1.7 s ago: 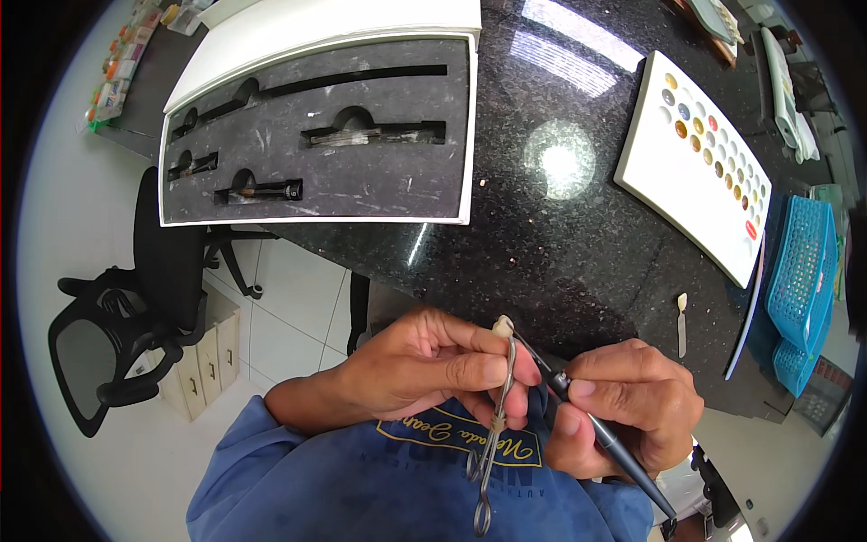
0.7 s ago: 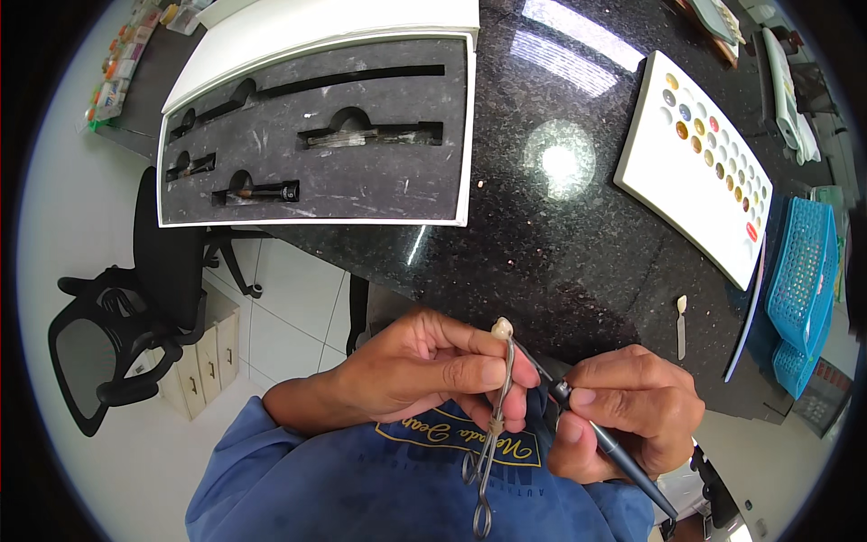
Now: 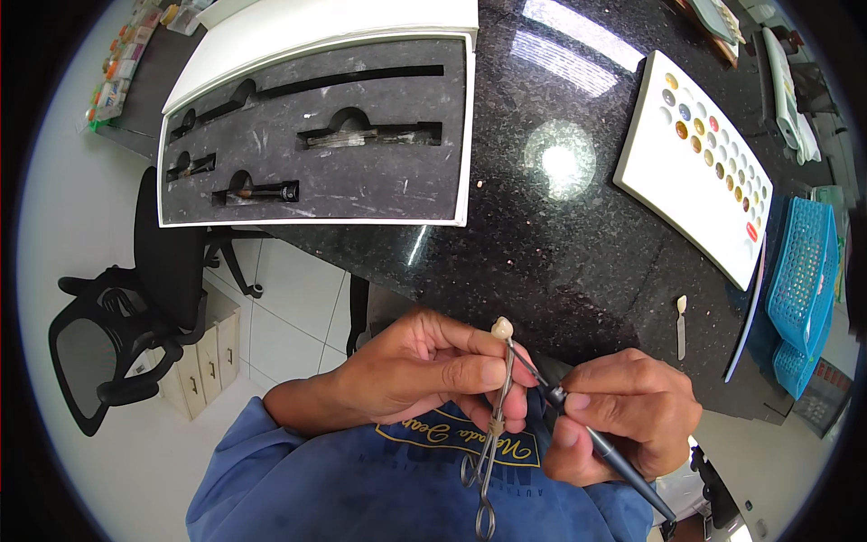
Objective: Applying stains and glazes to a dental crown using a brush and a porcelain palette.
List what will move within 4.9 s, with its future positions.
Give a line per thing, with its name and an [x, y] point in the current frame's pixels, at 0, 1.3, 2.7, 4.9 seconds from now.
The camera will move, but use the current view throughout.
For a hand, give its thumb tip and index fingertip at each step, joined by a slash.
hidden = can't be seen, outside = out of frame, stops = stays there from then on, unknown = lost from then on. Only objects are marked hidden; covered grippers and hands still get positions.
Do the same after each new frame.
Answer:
metal locking forceps with dental crown: [497, 420] [502, 419] [505, 405] [577, 400]
dark-handled fine brush: [593, 435] [601, 438] [630, 442] [703, 464]
tooth shade tab with metal handle: [681, 327] [681, 327] [681, 327] [676, 401]
left hand: [491, 367]/[527, 382] [498, 372]/[533, 376] [514, 381]/[518, 361] [582, 370]/[586, 375]
right hand: [542, 412]/[582, 401] [552, 415]/[586, 402] [587, 425]/[620, 412] [701, 420]/[714, 416]

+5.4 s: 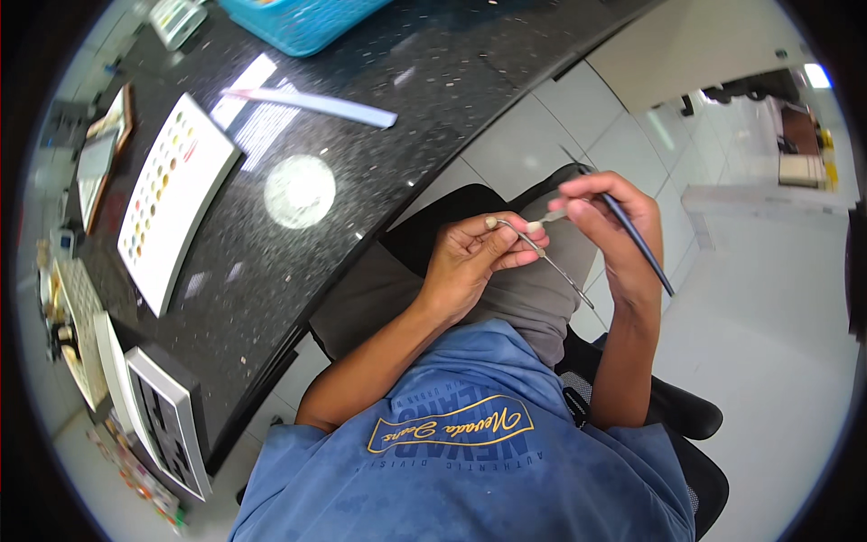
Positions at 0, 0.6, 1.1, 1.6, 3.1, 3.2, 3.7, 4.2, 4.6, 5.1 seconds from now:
metal locking forceps with dental crown: [547, 259] [542, 266] [544, 264] [543, 257] [512, 301] [477, 337] [313, 453] [278, 471] [284, 461] [295, 460]
dark-handled fine brush: [620, 217] [586, 224] [583, 219] [591, 203] [654, 216] [526, 221] [94, 162] [95, 166] [98, 167] [90, 172]
tooth shade tab with metal handle: [549, 218] [520, 217] [518, 216] [517, 204] [542, 208] [355, 219] [240, 247] stops
left hand: [508, 227]/[526, 225] [511, 226]/[535, 227] [515, 232]/[533, 231] [513, 227]/[536, 226] [493, 266]/[514, 272] [455, 301]/[478, 301] [302, 431]/[311, 425] [268, 463]/[284, 461] [284, 462]/[281, 451] [298, 466]/[285, 441]
right hand: [574, 201]/[567, 187] [542, 208]/[535, 198] [542, 207]/[533, 195] [542, 196]/[535, 185] [570, 207]/[589, 200] [433, 215]/[436, 185] [81, 188]/[108, 140] [119, 216]/[127, 209] [122, 211]/[127, 211] [114, 210]/[123, 208]

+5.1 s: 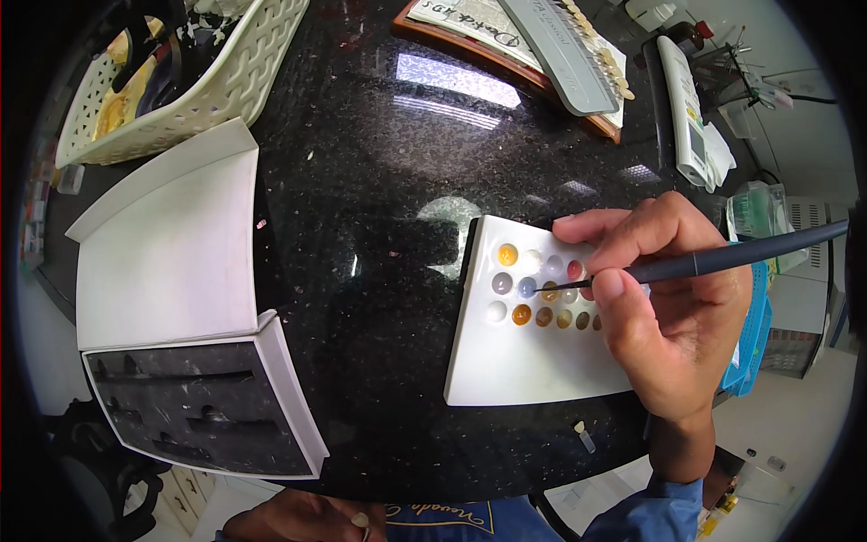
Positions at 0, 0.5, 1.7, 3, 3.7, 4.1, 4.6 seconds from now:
metal locking forceps with dental crown: [364, 533] [370, 533] outside [416, 527] [420, 528] [418, 527] [422, 533]
dark-handled fine brush: [702, 263] [701, 266] [752, 423] outside outside outside [479, 541]
left hand: [350, 531]/[368, 514] [355, 534]/[372, 516] [371, 530]/[406, 536] [404, 504]/[428, 498] [406, 504]/[429, 496] [404, 503]/[428, 497] [406, 510]/[431, 494]
right hand: [616, 272]/[606, 273] [618, 281]/[611, 278] [724, 456]/[737, 380] outside outside outside outside

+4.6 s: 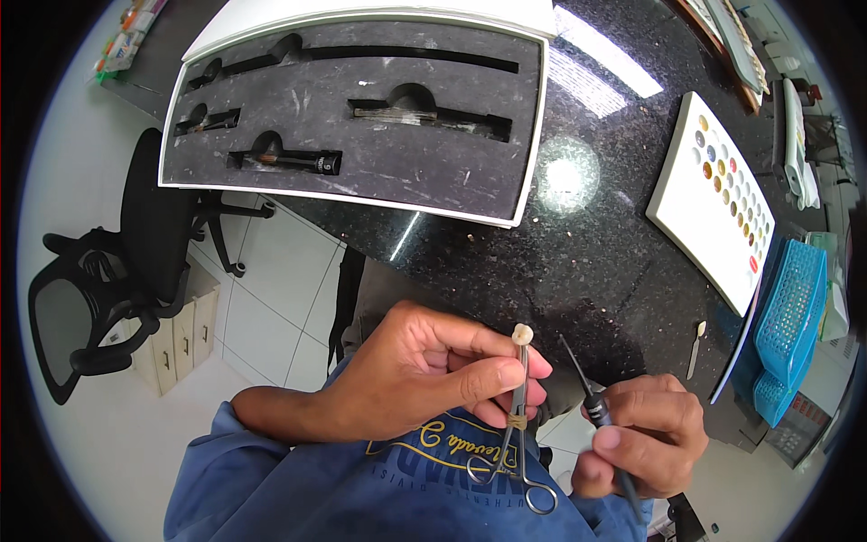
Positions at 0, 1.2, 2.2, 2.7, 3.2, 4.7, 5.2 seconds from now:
dark-handled fine brush: [606, 428] [606, 438] [651, 440] [648, 438] [649, 436] [642, 437] [635, 438]
left hand: [524, 372]/[542, 370] [520, 374]/[538, 375] [522, 390]/[540, 359] [524, 390]/[539, 359] [525, 392]/[537, 359] [525, 392]/[538, 361] [524, 368]/[537, 373]
right hand: [587, 441]/[613, 437] [587, 445]/[613, 438] [590, 424]/[631, 412] [608, 425]/[646, 410] [608, 427]/[648, 410] [604, 426]/[645, 411] [605, 453]/[640, 418]

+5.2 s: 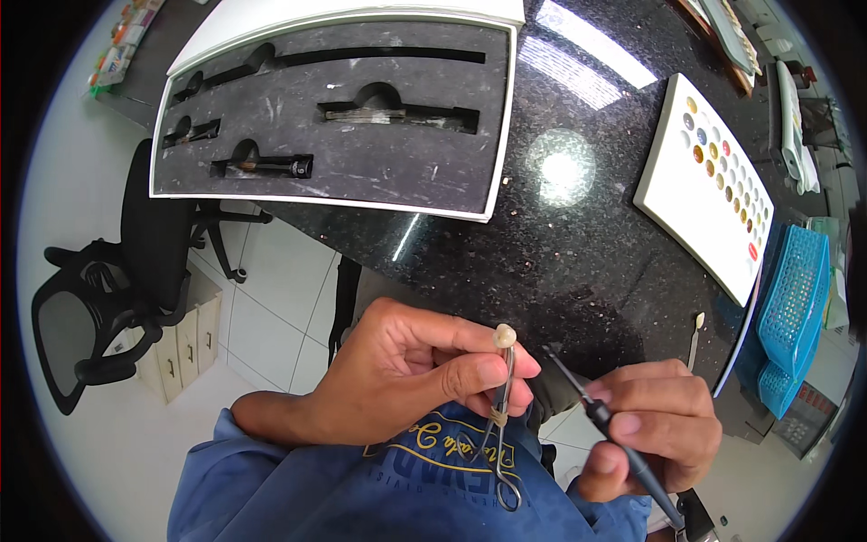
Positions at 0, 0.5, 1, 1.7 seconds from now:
dark-handled fine brush: [618, 436] [594, 438] [599, 436] [604, 438]
right hand: [586, 452]/[622, 415] [557, 425]/[590, 408] [559, 424]/[591, 405] [565, 427]/[596, 412]

